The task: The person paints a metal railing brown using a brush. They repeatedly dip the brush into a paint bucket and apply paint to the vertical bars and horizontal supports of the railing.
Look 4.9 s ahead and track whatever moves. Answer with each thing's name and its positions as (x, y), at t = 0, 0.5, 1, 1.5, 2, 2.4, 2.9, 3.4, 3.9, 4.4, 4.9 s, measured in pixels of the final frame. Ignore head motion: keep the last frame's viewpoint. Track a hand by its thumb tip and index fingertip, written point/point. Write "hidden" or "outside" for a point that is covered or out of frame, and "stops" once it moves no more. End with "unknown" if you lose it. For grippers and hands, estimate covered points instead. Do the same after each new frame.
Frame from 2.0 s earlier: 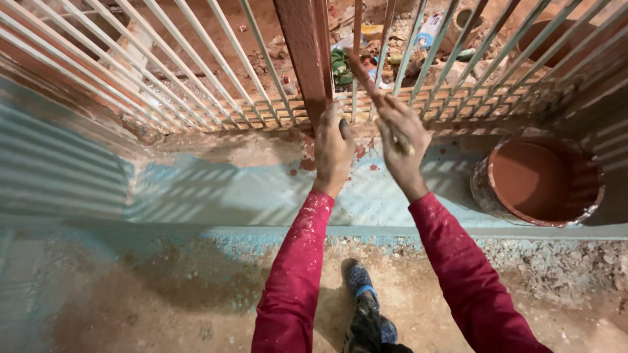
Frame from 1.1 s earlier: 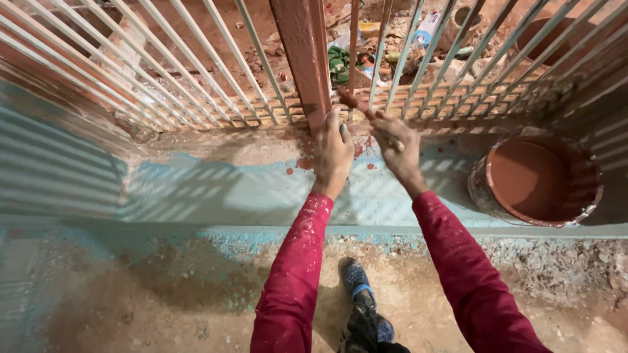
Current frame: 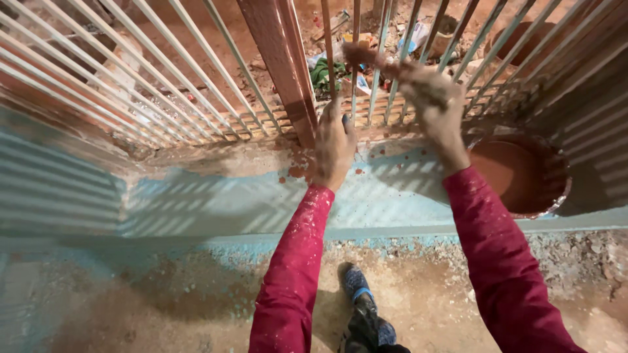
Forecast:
paintbrush with wooden handle: (394, 72) (386, 103) (386, 93) (386, 102) (414, 78) (417, 78) (412, 84) (413, 65) (421, 36) (405, 87) (397, 95)
left hand: (346, 119)/(337, 93) (344, 111)/(336, 88) (342, 115)/(328, 92) (341, 114)/(330, 94) (358, 93)/(347, 65) (365, 73)/(354, 46) (363, 75)/(348, 49) (356, 66)/(342, 37) (352, 65)/(338, 40) (357, 59)/(345, 32) (361, 62)/(345, 35)
right hand: (404, 84)/(404, 80) (396, 111)/(394, 103) (394, 103)/(392, 97) (389, 113)/(387, 108) (422, 100)/(425, 89) (423, 90)/(424, 77) (423, 91)/(419, 82) (415, 75)/(412, 62) (433, 50)/(431, 43) (412, 94)/(411, 88) (404, 109)/(401, 96)

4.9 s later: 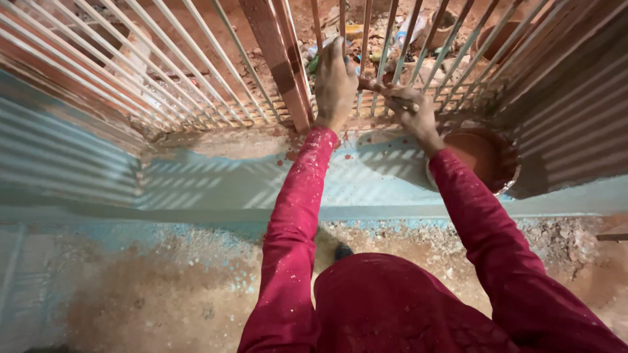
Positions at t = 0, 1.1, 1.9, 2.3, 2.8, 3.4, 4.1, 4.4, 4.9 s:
paintbrush with wooden handle: (381, 90) (376, 96) (376, 115) (381, 105) (379, 112) (381, 112) (375, 128) (383, 141) (475, 179)
left hand: (350, 61)/(337, 36) (346, 65)/(336, 41) (342, 98)/(335, 82) (351, 100)/(343, 82) (350, 107)/(342, 89) (349, 113)/(343, 93) (349, 121)/(341, 104) (350, 127)/(342, 112) (395, 152)/(389, 137)
right hand: (387, 102)/(384, 91) (379, 109)/(375, 98) (372, 140)/(372, 129) (385, 120)/(388, 109) (381, 126)/(384, 117) (383, 130)/(387, 120) (376, 140)/(378, 131) (385, 153)/(389, 144) (474, 187)/(479, 180)

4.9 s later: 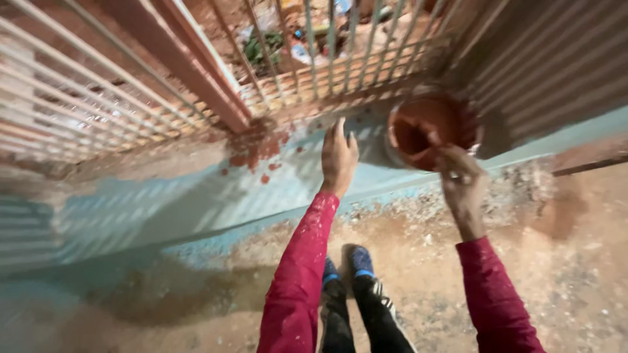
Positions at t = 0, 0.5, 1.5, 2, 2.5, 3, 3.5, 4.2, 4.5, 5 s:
paintbrush with wooden handle: (439, 149) (431, 178) (373, 70) (361, 48) (351, 50) (345, 67) (347, 82) (344, 71) (364, 24) (358, 38)
left hand: (351, 134)/(341, 119) (377, 146)/(368, 127) (323, 101)/(308, 71) (311, 70)/(294, 51) (302, 59)/(285, 41) (302, 66)/(292, 49) (298, 69)/(286, 51) (307, 66)/(296, 48) (307, 64)/(298, 46) (298, 62)/(290, 36)
right hand: (439, 157)/(443, 149) (430, 197)/(423, 183) (383, 89)/(383, 75) (368, 60)/(370, 45) (362, 58)/(361, 50) (353, 71)/(350, 63) (355, 89)/(353, 81) (349, 72)/(349, 61) (368, 38)/(370, 21) (364, 53)/(365, 40)

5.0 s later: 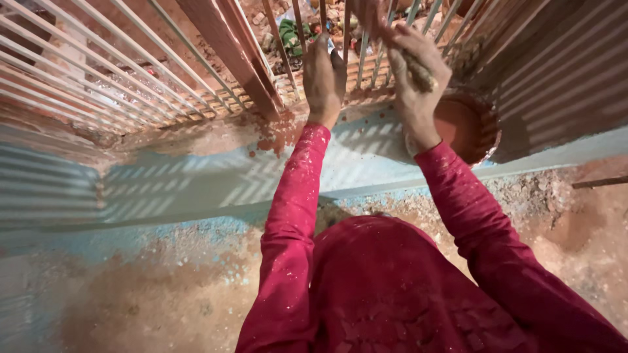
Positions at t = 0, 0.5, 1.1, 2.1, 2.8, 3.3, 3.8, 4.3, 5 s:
paintbrush with wooden handle: (391, 39) (367, 60) (357, 62) (352, 87) (335, 58) (331, 71) (334, 83) (343, 33) (333, 7)
left hand: (331, 57)/(326, 32) (332, 59)/(319, 38) (328, 85)/(312, 57) (328, 76)/(319, 58) (308, 68)/(297, 47) (307, 70)/(297, 48) (315, 66)/(306, 48) (320, 56)/(311, 35) (328, 47)/(315, 29)
right hand: (395, 54)/(397, 42) (370, 67)/(369, 57) (354, 72)/(353, 65) (351, 99)/(348, 91) (332, 65)/(330, 60) (328, 83)/(326, 77) (332, 104)/(328, 94) (337, 28)/(334, 25) (330, 6)/outside

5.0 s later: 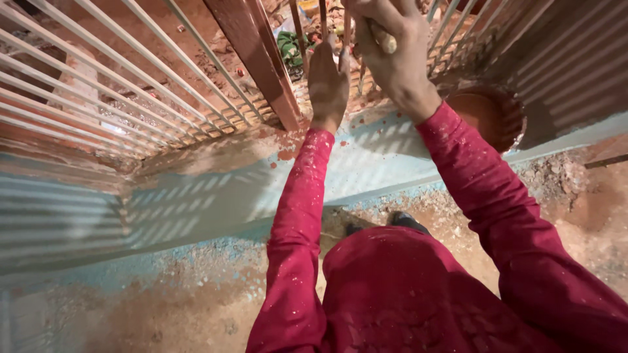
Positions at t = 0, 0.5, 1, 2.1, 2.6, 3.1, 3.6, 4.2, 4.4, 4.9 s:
paintbrush with wooden handle: (368, 12) (367, 54) (461, 20) (398, 11) (405, 45) (390, 58) (394, 68) (413, 53) (398, 77) (410, 58)
left hand: (346, 52)/(332, 36) (351, 65)/(338, 40) (367, 64)/(361, 36) (357, 66)/(355, 35) (363, 58)/(362, 41) (359, 68)/(361, 45) (356, 64)/(359, 49) (355, 72)/(362, 47) (362, 65)/(366, 53) (357, 76)/(354, 55)
right hand: (364, 11)/(356, 5) (369, 69)/(365, 63) (453, 21)/(459, 17) (391, 19)/(392, 10) (399, 58)/(399, 48) (380, 83)/(382, 71) (388, 94)/(386, 81) (409, 82)/(404, 69) (403, 105)/(391, 88) (411, 76)/(416, 65)

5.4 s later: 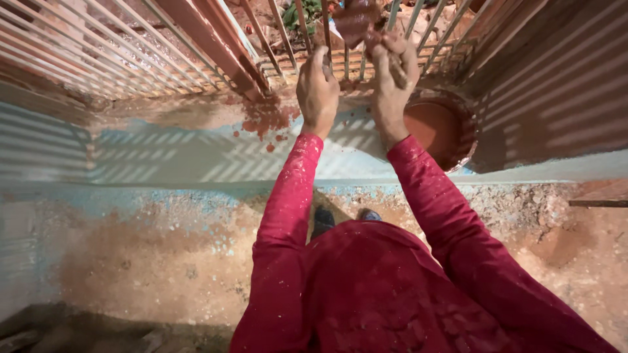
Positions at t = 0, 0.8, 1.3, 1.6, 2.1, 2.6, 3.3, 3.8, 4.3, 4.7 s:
paintbrush with wooden handle: (375, 39) (372, 43) (394, 36) (379, 51) (397, 57) (392, 54) (367, 59) (366, 44) (367, 45) (392, 22)
left hand: (324, 67)/(321, 47) (332, 46)/(329, 21) (338, 49)/(334, 25) (335, 47)/(334, 31) (346, 50)/(344, 32) (349, 65)/(344, 46) (343, 77)/(337, 50) (342, 71)/(337, 44) (341, 68)/(344, 40) (352, 40)/(352, 13)
right hand: (379, 54)/(381, 49) (372, 50)/(377, 42) (387, 60)/(387, 52) (381, 88)/(377, 70) (396, 81)/(391, 65) (404, 79)/(393, 64) (364, 76)/(364, 67) (362, 53)/(362, 52) (365, 45)/(366, 44) (387, 8)/(386, 12)

